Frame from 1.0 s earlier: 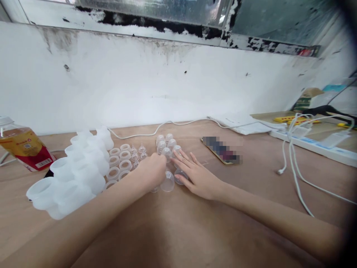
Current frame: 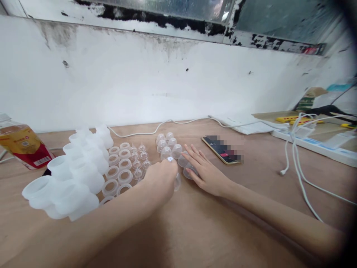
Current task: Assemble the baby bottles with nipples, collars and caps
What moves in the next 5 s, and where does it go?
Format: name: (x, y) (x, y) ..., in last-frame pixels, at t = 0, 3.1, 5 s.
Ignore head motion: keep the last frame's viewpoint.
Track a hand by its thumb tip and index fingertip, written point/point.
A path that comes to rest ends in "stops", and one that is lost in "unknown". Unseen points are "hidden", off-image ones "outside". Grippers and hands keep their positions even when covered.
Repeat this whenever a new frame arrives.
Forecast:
right hand: (187, 169)/(180, 153) (145, 144)/(142, 144) (154, 145)/(152, 147)

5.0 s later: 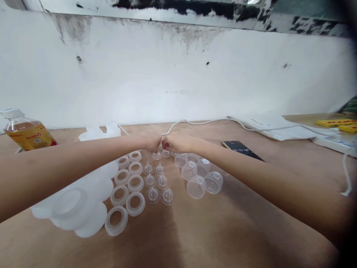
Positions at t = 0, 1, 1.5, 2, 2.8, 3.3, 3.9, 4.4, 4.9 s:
left hand: (156, 151)/(155, 152) (155, 145)/(159, 145) (158, 151)/(162, 148) (155, 151)/(158, 151) (160, 155)/(160, 159) (161, 157)/(163, 160) (162, 156)/(163, 158) unknown
right hand: (168, 148)/(165, 150) (166, 141)/(162, 142) (168, 149)/(165, 152) (168, 149)/(165, 151) (172, 158)/(168, 160) (172, 158)/(170, 160) (171, 157)/(169, 160) (171, 158)/(170, 160) (165, 181)/(159, 180)

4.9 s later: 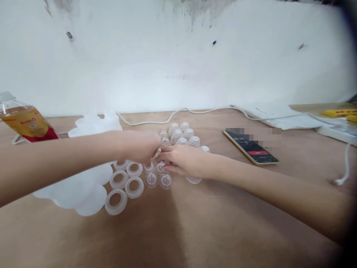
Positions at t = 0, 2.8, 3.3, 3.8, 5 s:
translucent screw collar: (134, 187) (134, 187) (134, 187) (136, 187) (150, 183)
clear silicone nipple: (152, 179) hidden (166, 180) stops
clear silicone nipple: (166, 181) hidden (180, 177) stops
translucent screw collar: (134, 169) (134, 169) (134, 169) hidden (145, 169)
clear silicone nipple: (149, 166) hidden (163, 165) stops
clear silicone nipple: (161, 167) hidden (174, 163) stops

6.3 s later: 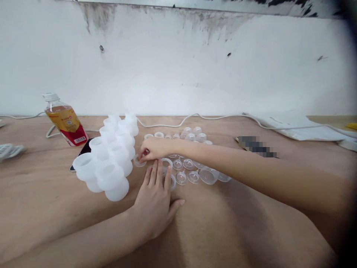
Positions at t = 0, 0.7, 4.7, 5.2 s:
translucent screw collar: (170, 182) (170, 185) hidden (162, 180)
left hand: (182, 199)/(169, 168) (180, 200)/(172, 169) (148, 205)/(167, 175) unknown
right hand: (142, 161)/(142, 160) (162, 151)/(159, 151) (149, 210)/(149, 176) (190, 244)/(168, 225)

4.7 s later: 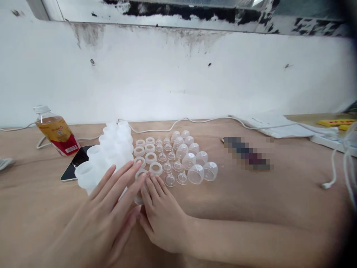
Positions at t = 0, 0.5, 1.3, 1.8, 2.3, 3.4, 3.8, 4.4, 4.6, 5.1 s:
translucent screw collar: hidden (151, 184) (151, 184) (151, 184) (151, 184) (151, 184) (157, 191) (156, 197) (156, 191) (158, 188)
clear silicone nipple: (170, 179) (170, 179) (170, 179) (170, 179) (170, 179) (170, 179) (170, 181) (171, 200) (171, 190) (178, 185)
right hand: (137, 213)/(138, 181) (175, 242)/(154, 226) (189, 221)/(177, 219) (184, 224)/(168, 212) (192, 227)/(172, 210) (177, 194)/(172, 175) (173, 181)/(168, 178) (173, 206)/(168, 195) (175, 196)/(169, 187) (178, 191)/(171, 181)

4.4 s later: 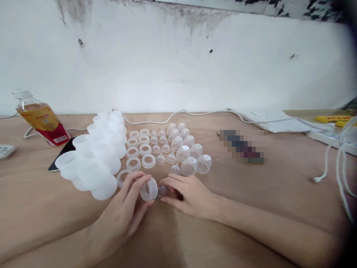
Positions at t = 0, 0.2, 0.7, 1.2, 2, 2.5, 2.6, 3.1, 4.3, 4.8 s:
translucent screw collar: (148, 188) (148, 182) (150, 179) (153, 179) (155, 177) (156, 183) (156, 183) (159, 182) stops
clear silicone nipple: (162, 191) (163, 181) (170, 177) (168, 181) (156, 177) (157, 183) (157, 183) (159, 181) (159, 182) (158, 180)
left hand: (146, 197)/(152, 178) (147, 192)/(149, 170) (149, 189)/(152, 168) (154, 189)/(156, 170) (158, 186)/(155, 168) (159, 194)/(163, 174) (159, 194)/(163, 175) (157, 186)/(160, 174) (156, 184)/(153, 184) (157, 186)/(152, 184)
right hand: (164, 197)/(160, 186) (167, 187)/(161, 178) (169, 182)/(163, 172) (166, 187)/(166, 175) (164, 179)/(158, 162) (159, 179)/(164, 179) (159, 180)/(164, 179) (158, 182)/(155, 176) (162, 181)/(154, 181) (163, 185)/(153, 178)

